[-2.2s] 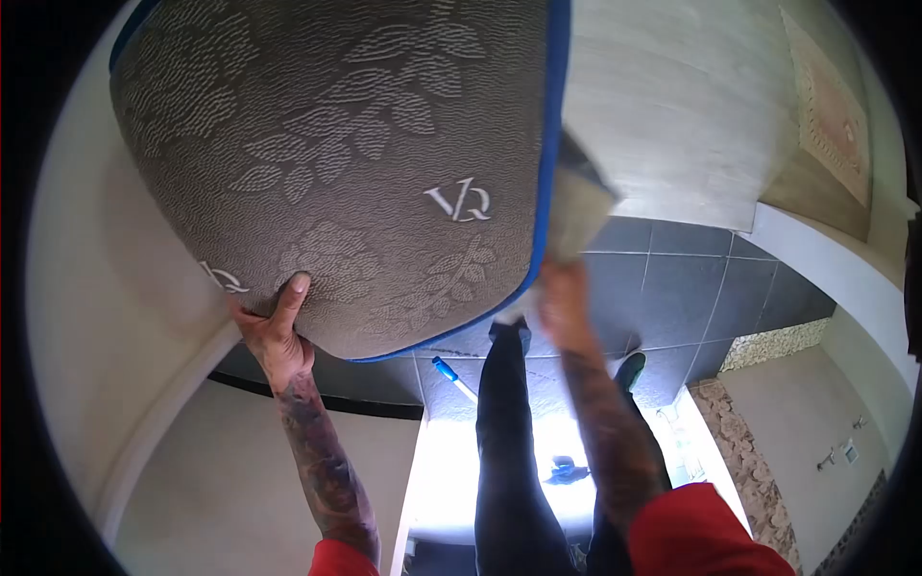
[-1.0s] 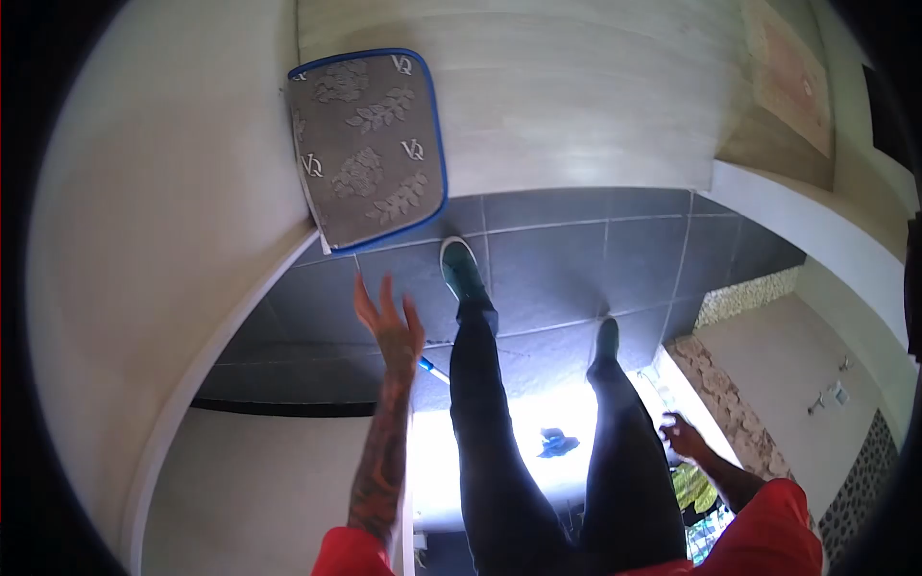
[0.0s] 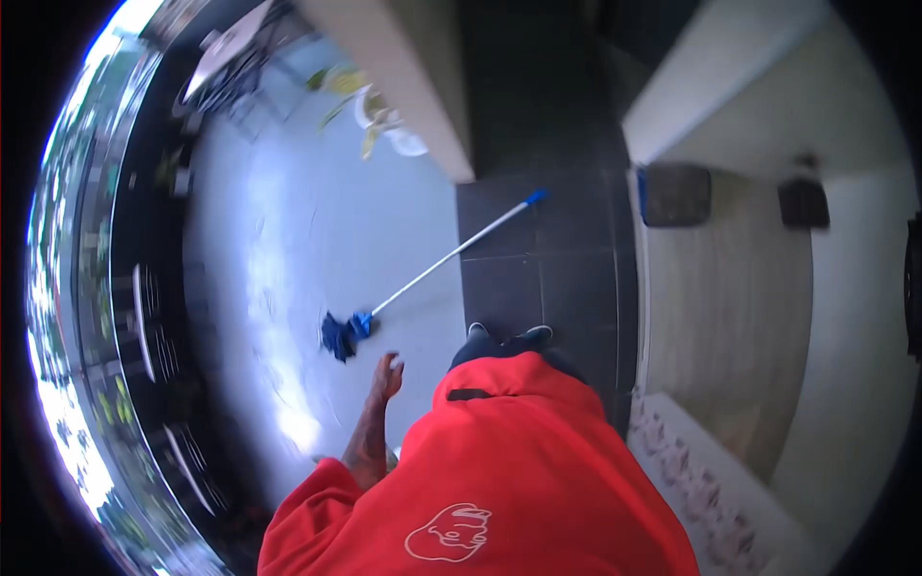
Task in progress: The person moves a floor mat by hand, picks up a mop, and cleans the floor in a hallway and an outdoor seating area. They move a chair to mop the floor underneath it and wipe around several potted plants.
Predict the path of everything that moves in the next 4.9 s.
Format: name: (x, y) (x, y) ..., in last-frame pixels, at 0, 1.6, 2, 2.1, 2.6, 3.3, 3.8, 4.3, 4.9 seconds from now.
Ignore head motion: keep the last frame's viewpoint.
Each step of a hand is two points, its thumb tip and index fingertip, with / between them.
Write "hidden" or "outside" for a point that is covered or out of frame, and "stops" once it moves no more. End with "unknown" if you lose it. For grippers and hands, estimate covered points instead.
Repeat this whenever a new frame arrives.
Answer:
blue string mop with silver handle: (439, 262) hidden (377, 282) (334, 324) (430, 370) (669, 83) hidden hidden outside

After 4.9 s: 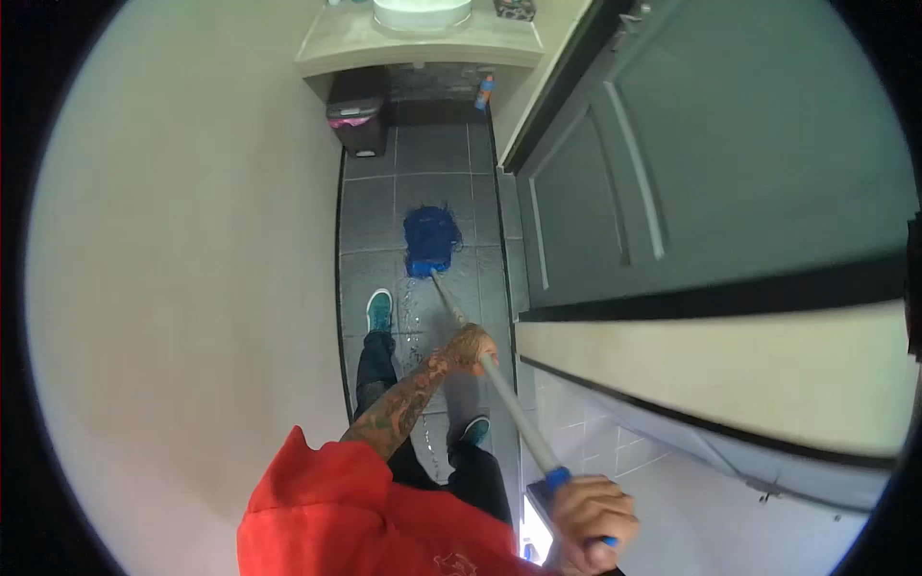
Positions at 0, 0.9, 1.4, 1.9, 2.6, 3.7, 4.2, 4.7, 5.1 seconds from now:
blue string mop with silver handle: (490, 369) (406, 77) (414, 115) (466, 159) (513, 160) (516, 194) (408, 202) (392, 228) (377, 254)
left hand: (490, 373)/(485, 360) (432, 131)/(421, 125) (429, 135)/(420, 132) (482, 209)/(472, 202) (524, 214)/(523, 207) (533, 236)/(518, 233) (433, 238)/(423, 239) unknown
right hand: (585, 531)/(570, 537) outside (401, 131)/(404, 141) (515, 147)/(500, 167) (594, 94)/(585, 129) (662, 152)/(663, 196) (579, 156)/(569, 190) unknown

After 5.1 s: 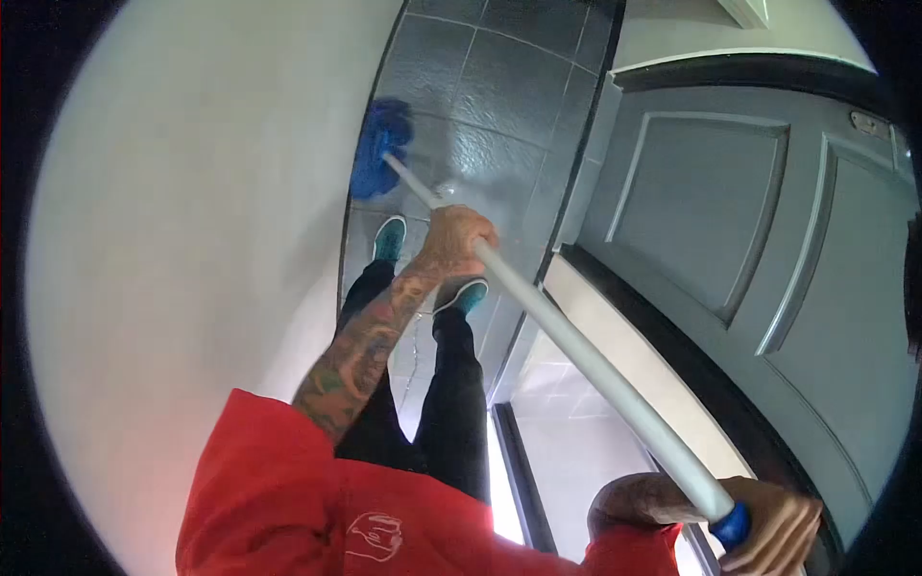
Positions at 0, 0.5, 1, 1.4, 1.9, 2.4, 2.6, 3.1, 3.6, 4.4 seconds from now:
blue string mop with silver handle: (488, 258) (595, 358) (432, 380) (539, 434) (419, 441) (476, 478) (495, 488) (422, 502) (470, 526) (457, 541)
left hand: (493, 253)/(485, 247) (620, 314)/(603, 309) (456, 344)/(459, 333) (569, 383)/(566, 377) (445, 409)/(443, 402) unknown

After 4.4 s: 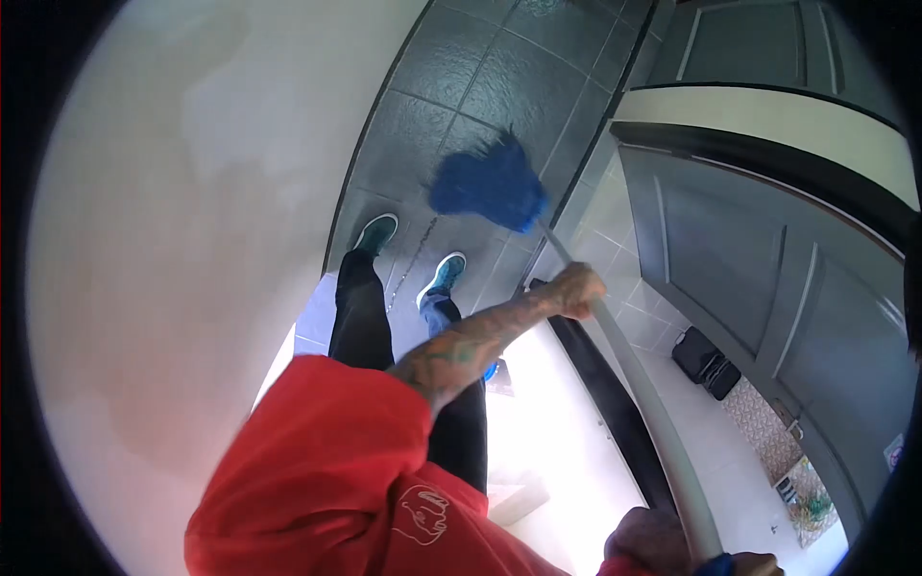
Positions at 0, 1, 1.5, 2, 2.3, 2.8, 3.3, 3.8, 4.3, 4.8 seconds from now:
blue string mop with silver handle: (601, 312) (495, 421) (484, 452) (413, 475) (474, 474) (359, 484) (447, 515) (351, 518) (402, 531) (423, 528)
left hand: (592, 308)/(587, 299) (510, 361)/(505, 352) (497, 413)/(499, 408) (438, 413)/(434, 406) (506, 431)/(508, 419) (384, 442)/(384, 429) (479, 467)/(477, 463) (378, 471)/(375, 467) (429, 494)/(426, 490) (415, 493)/(420, 493)

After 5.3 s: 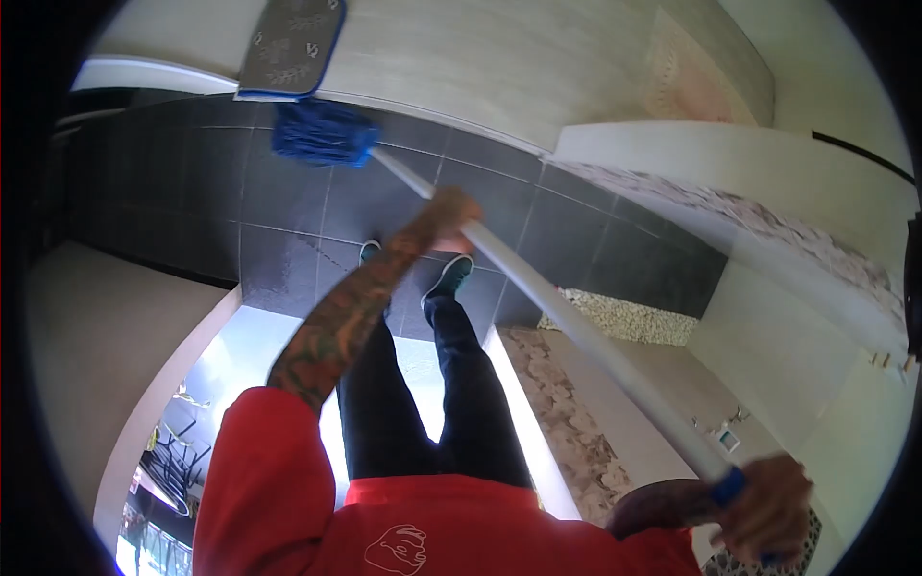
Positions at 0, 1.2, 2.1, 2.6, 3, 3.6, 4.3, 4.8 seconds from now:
blue string mop with silver handle: (478, 236) (364, 289) (542, 396) (237, 368) (261, 437) (412, 514) (308, 509) (371, 544)
left hand: (466, 242)/(466, 230) (354, 257)/(346, 247) (565, 367)/(564, 360) (276, 333)/(271, 330) (315, 367)/(308, 360) (444, 465)/(449, 459) (350, 441)/(344, 441) (416, 503)/(412, 498)
right hand: (784, 553)/(761, 551) (629, 557)/(575, 543) outside outside outside outside outside outside

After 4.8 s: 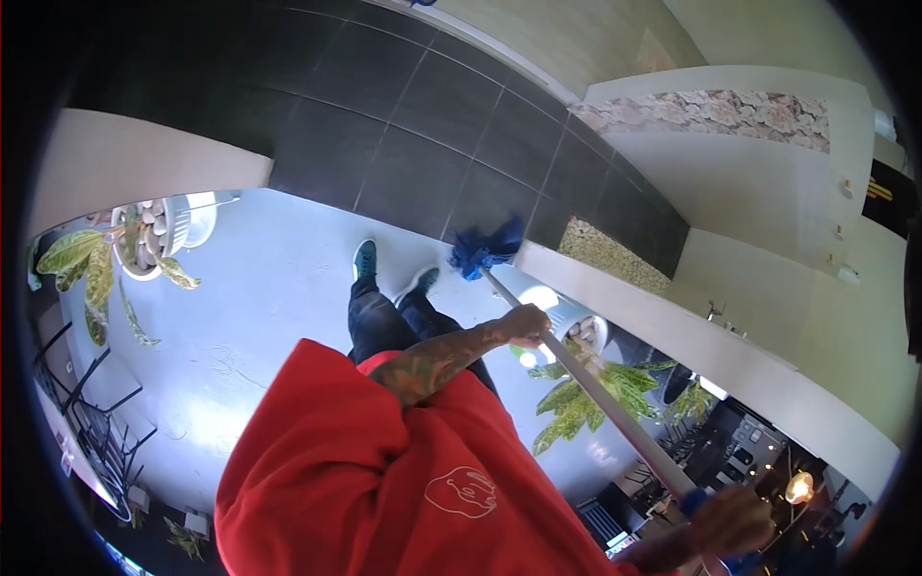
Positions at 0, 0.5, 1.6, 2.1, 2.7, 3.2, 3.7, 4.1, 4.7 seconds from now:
blue string mop with silver handle: (553, 344) (527, 496) (450, 377) (520, 386) (472, 376) (505, 374) (520, 408) (391, 430) (456, 458)
left hand: (543, 338)/(536, 333) (523, 476)/(510, 470) (440, 362)/(433, 361) (503, 367)/(500, 361) (458, 368)/(460, 361) (483, 352)/(483, 346) (524, 391)/(526, 384) (397, 402)/(393, 394) (446, 425)/(443, 422)
right hand: (745, 549)/(726, 542) outside (538, 485)/(533, 483) (613, 488)/(603, 488) (577, 486)/(564, 487) (634, 487)/(623, 486) (540, 524)/(538, 520) (511, 561)/(513, 556) (550, 556)/(558, 551)

